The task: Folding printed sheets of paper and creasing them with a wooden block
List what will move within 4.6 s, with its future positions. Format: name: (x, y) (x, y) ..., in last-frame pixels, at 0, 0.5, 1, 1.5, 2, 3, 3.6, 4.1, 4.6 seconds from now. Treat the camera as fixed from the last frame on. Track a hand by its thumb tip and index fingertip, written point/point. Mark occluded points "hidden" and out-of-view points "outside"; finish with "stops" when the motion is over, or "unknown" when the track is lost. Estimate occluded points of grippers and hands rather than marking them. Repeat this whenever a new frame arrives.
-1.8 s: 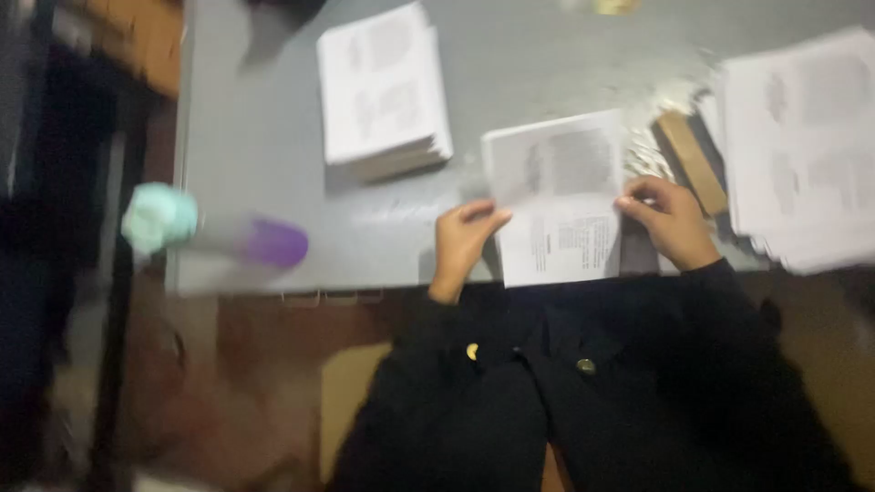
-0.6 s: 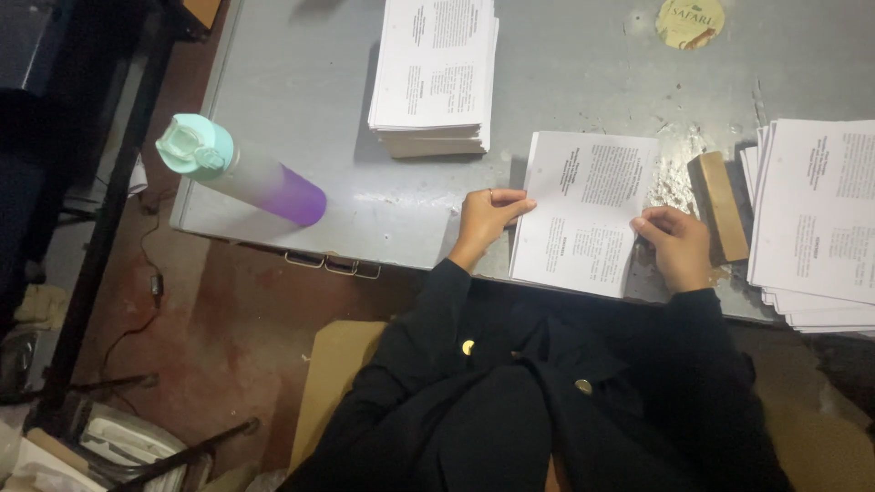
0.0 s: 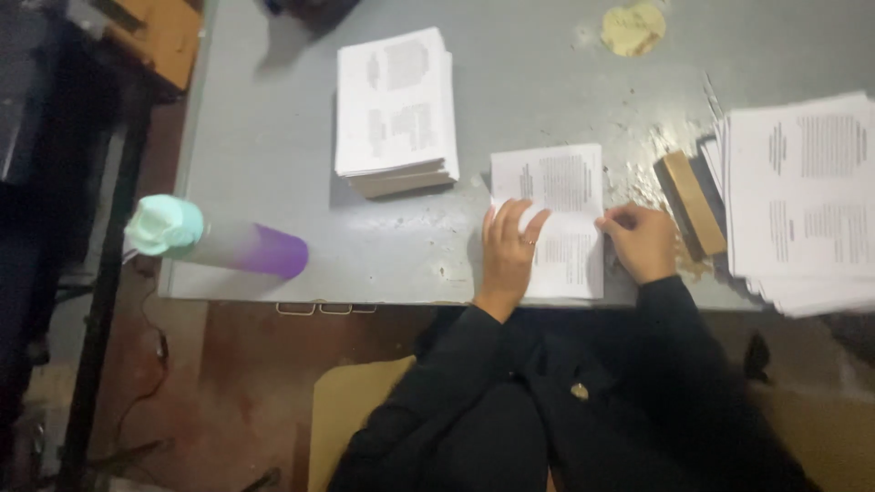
wooden block: (690, 204) (675, 180) (648, 207) (647, 277) (684, 228) (699, 225) stops
folded printed sheet: (548, 221) (551, 221) (548, 216) (544, 215) (548, 217) (803, 194) (813, 194) stops
folded printed sheet: (392, 100) (392, 100) (392, 100) (392, 100) (392, 100) (392, 100) (389, 99) (389, 100) (477, 187)
left hand: (536, 228)/(543, 210) (574, 272)/(590, 258) (570, 272)/(570, 255) (567, 270)/(562, 251) (561, 255)/(563, 236) (442, 137)/(423, 127) (437, 134)/(420, 129) (425, 128)/(417, 131) (486, 248)/(491, 220)
right hand: (599, 220)/(607, 217) (667, 186)/(677, 156) (616, 216)/(592, 206) (623, 292)/(593, 280) (619, 226)/(615, 189) (809, 286)/(794, 241) (636, 239)/(637, 206) (632, 237)/(633, 212) (638, 235)/(636, 215)

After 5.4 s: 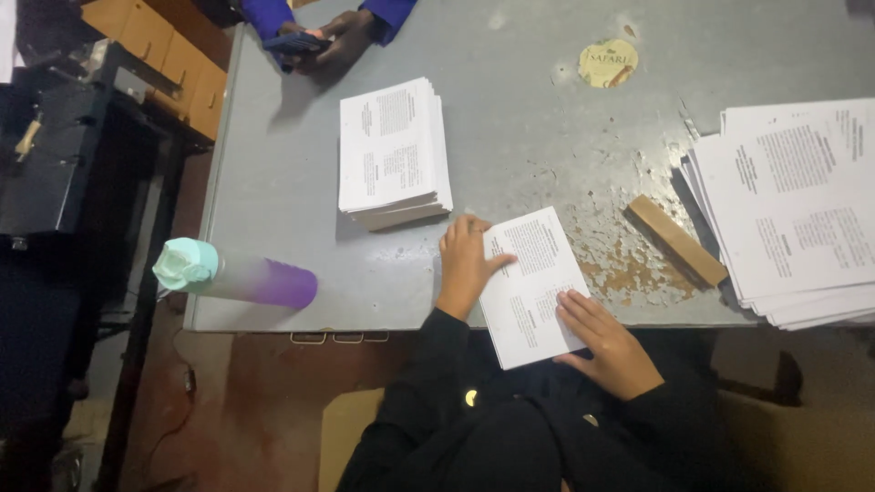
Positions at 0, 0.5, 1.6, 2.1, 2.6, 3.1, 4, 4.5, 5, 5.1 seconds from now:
folded printed sheet: (533, 287) (541, 269) (564, 260) (572, 278) (543, 283) (541, 285) (542, 283) (553, 288) (553, 303) (550, 305)
left hand: (514, 260)/(489, 229) (566, 291)/(559, 262) (608, 370)/(598, 344) (494, 319)/(476, 325) (505, 309)/(503, 278) (508, 289)/(497, 280) (503, 291)/(491, 283) (501, 301)/(486, 297) (488, 306)/(476, 298) (487, 306)/(475, 300)
right hand: (555, 360)/(553, 310) (560, 336)/(594, 287) (632, 318)/(651, 268) (632, 318)/(658, 290) (592, 322)/(577, 295) (583, 328)/(555, 300) (595, 321)/(609, 286) (581, 308)/(598, 294) (601, 331)/(612, 311) (606, 333)/(614, 319)

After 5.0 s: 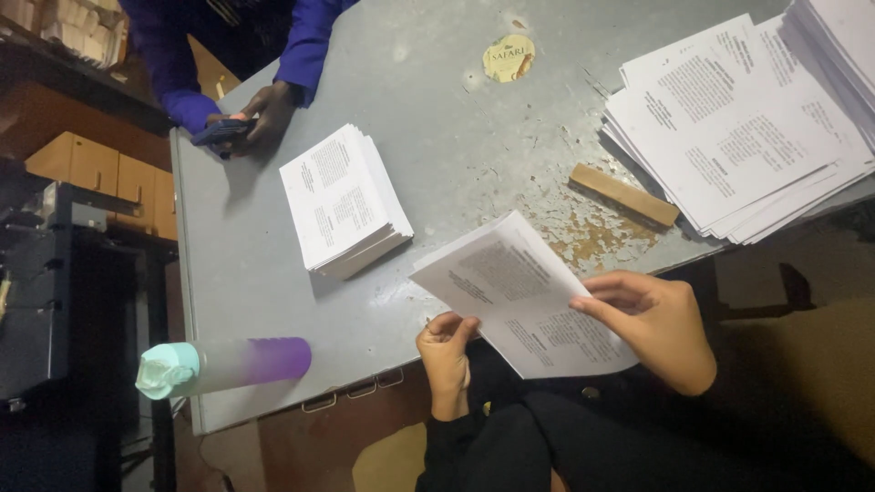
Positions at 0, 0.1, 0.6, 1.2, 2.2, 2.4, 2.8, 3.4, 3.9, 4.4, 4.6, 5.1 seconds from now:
folded printed sheet: (525, 297) (523, 299) (520, 302) (517, 307) (515, 311) (515, 311) (521, 295) (510, 277) (518, 266) (507, 271) (506, 273) (505, 256)
left hand: (477, 318)/(462, 314) (475, 318)/(462, 316) (472, 323)/(461, 328) (471, 330)/(459, 339) (468, 333)/(454, 339) (468, 334)/(455, 339) (467, 325)/(456, 329) (455, 303)/(448, 296) (463, 295)/(451, 289) (456, 291)/(443, 286) (456, 292)/(443, 287) (453, 280)/(444, 275)
right hand: (573, 309)/(576, 286) (578, 309)/(581, 293) (577, 307)/(588, 300) (595, 294)/(597, 295) (589, 311)/(597, 302) (593, 306)/(598, 304) (598, 270)/(593, 269) (576, 260)/(567, 260) (575, 244)/(576, 242) (579, 248)/(566, 242) (583, 247)/(567, 247) (564, 234)/(563, 234)

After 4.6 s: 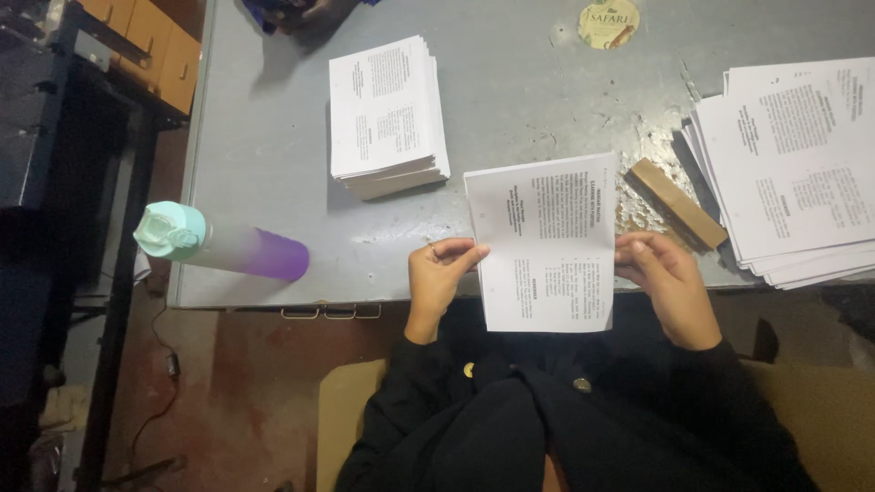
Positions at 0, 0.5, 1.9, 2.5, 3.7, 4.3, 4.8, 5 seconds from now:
wooden block: (675, 205) (675, 205) (675, 205) (640, 221) (660, 216) (658, 208) (638, 282) (686, 240)
folded printed sheet: (544, 245) (547, 228) (534, 205) (533, 210) (533, 211) (540, 213) stops
left hand: (488, 248)/(474, 239) (489, 235)/(479, 227) (539, 232)/(560, 214) (559, 249)/(572, 237) (554, 258)/(553, 233) (568, 267)/(568, 230) (567, 261)/(563, 204) (565, 258)/(562, 206)
right hand: (632, 243)/(615, 238) (613, 225)/(610, 224) (589, 202)/(595, 200) (609, 216)/(600, 200) (625, 222)/(608, 197) (621, 215)/(623, 186) (614, 309)/(587, 292) (642, 259)/(634, 236)

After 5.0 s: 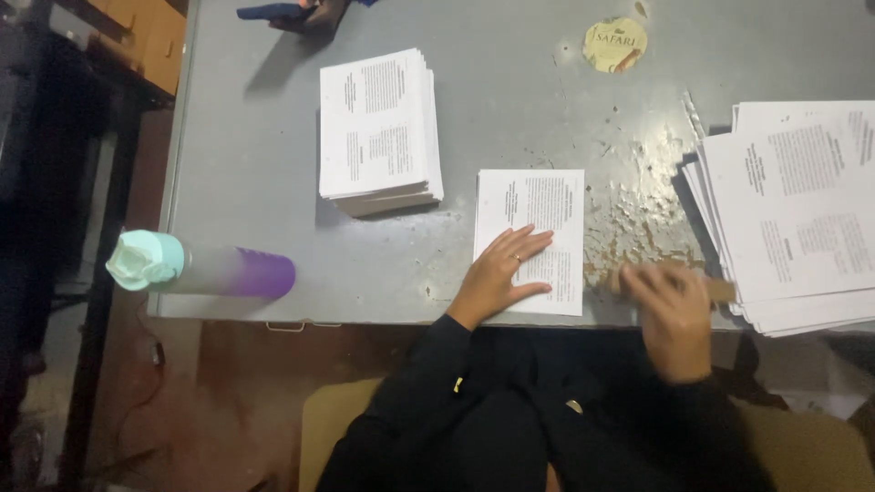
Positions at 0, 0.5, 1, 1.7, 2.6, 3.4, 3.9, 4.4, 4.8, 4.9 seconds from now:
wooden block: (673, 286) (667, 243) stops
folded printed sheet: (529, 242) (525, 268) (769, 217) (758, 220) stops
folded printed sheet: (372, 124) (372, 124) (371, 126) (379, 157) (503, 274) (560, 246) (564, 247) (566, 264) (549, 273) (524, 279)
left hand: (551, 290)/(551, 237) (434, 238)/(436, 231) (416, 166)/(388, 149) (400, 217)/(389, 187) (461, 232)/(446, 218) (576, 291)/(577, 249) (584, 271)/(579, 228) (465, 334)/(470, 359) (487, 288)/(483, 271) (481, 287)/(479, 272)
right hand: (629, 294)/(622, 272) (557, 330)/(535, 321) (809, 251)/(797, 252) (633, 259)/(633, 228) (547, 338)/(546, 308) (614, 304)/(628, 267) (619, 309)/(626, 270) (625, 304)/(636, 284) (606, 315)/(606, 277) (575, 323)/(561, 287)

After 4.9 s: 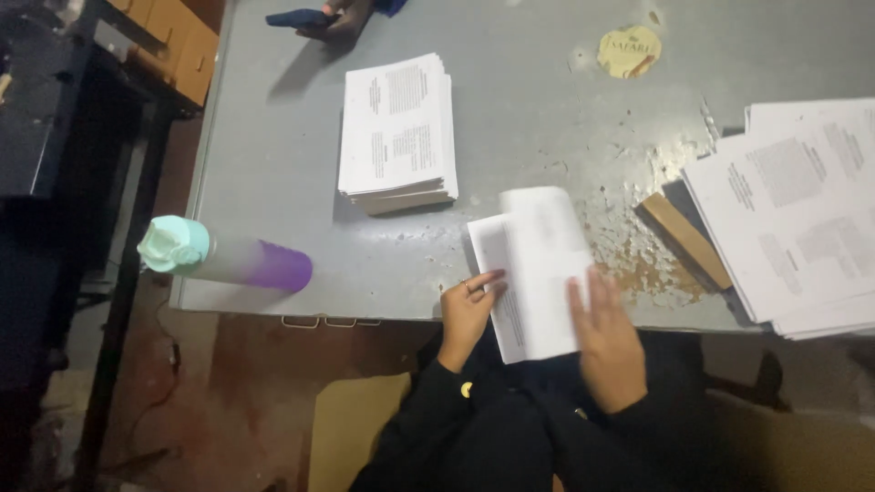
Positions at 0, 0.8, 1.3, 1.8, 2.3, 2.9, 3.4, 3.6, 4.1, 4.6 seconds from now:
folded printed sheet: (540, 279) (534, 277) (548, 290) (544, 303) (541, 310) (544, 310) (549, 271) (554, 245) (547, 246) (546, 243)
left hand: (496, 285)/(495, 270) (495, 276)/(484, 268) (494, 289)/(485, 282) (472, 301)/(466, 296) (472, 308)/(469, 308) (472, 309)/(468, 307) (496, 273)/(484, 269) (503, 245)/(488, 234) (500, 238)/(487, 225) (501, 237)/(485, 223)
right hand: (592, 320)/(578, 282) (563, 336)/(580, 278) (581, 308)/(596, 296) (613, 329)/(615, 325) (619, 344)/(624, 345) (624, 338)/(628, 346) (618, 278)/(624, 269) (603, 252)/(613, 239) (593, 249)/(605, 238) (596, 246)/(605, 236)

